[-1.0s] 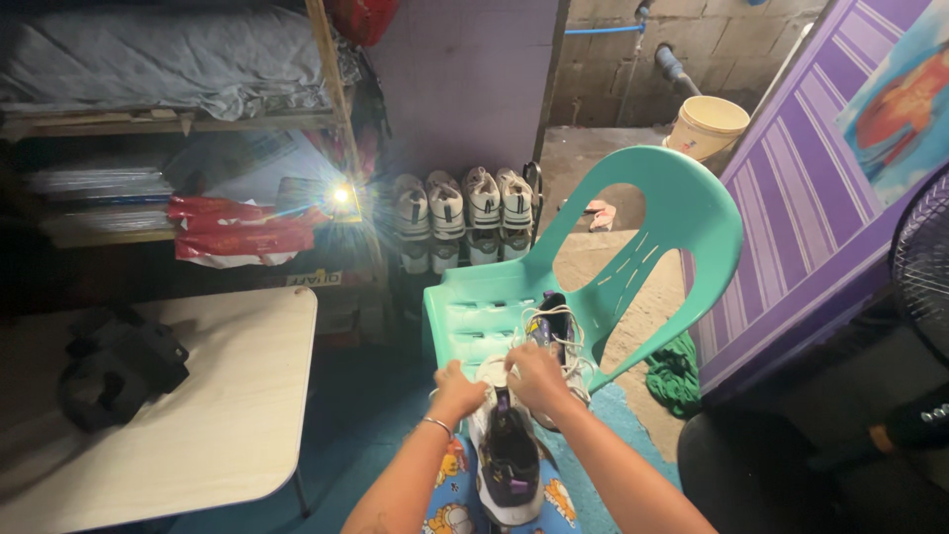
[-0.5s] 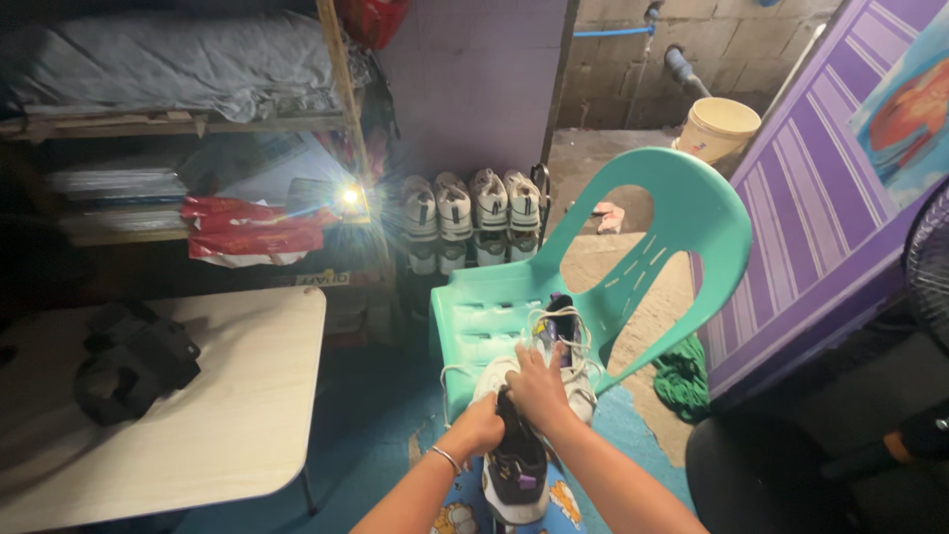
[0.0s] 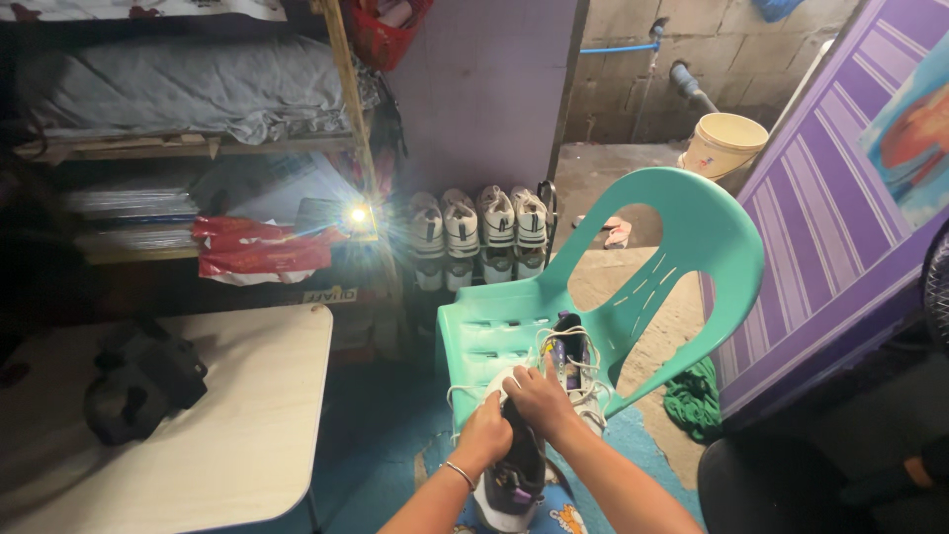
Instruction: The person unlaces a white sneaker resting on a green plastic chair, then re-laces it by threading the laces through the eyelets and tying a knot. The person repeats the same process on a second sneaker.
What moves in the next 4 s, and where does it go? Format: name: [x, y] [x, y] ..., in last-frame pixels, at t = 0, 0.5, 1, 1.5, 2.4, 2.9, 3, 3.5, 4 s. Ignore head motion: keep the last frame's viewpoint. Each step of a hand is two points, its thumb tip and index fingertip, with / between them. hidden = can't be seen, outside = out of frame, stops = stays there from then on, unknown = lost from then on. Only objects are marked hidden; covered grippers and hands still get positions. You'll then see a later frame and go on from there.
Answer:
white shoelace: [500, 384] [505, 385] [509, 385] [532, 379] [538, 377] [532, 371] [531, 371] [558, 362] [581, 347]
left hand: [497, 415]/[497, 389] [555, 472]/[520, 407] [536, 438]/[514, 411] [533, 382]/[536, 377] [527, 357]/[529, 354] [527, 401]/[517, 393] [526, 399]/[516, 391] [523, 403]/[507, 395] [506, 402]/[504, 402]
right hand: [518, 393]/[512, 385] [516, 387]/[520, 394] [521, 370]/[520, 368] [532, 387]/[525, 375] [532, 391]/[528, 367] [518, 376]/[516, 376] [517, 376]/[516, 374] [534, 368]/[529, 366] [554, 335]/[542, 340]

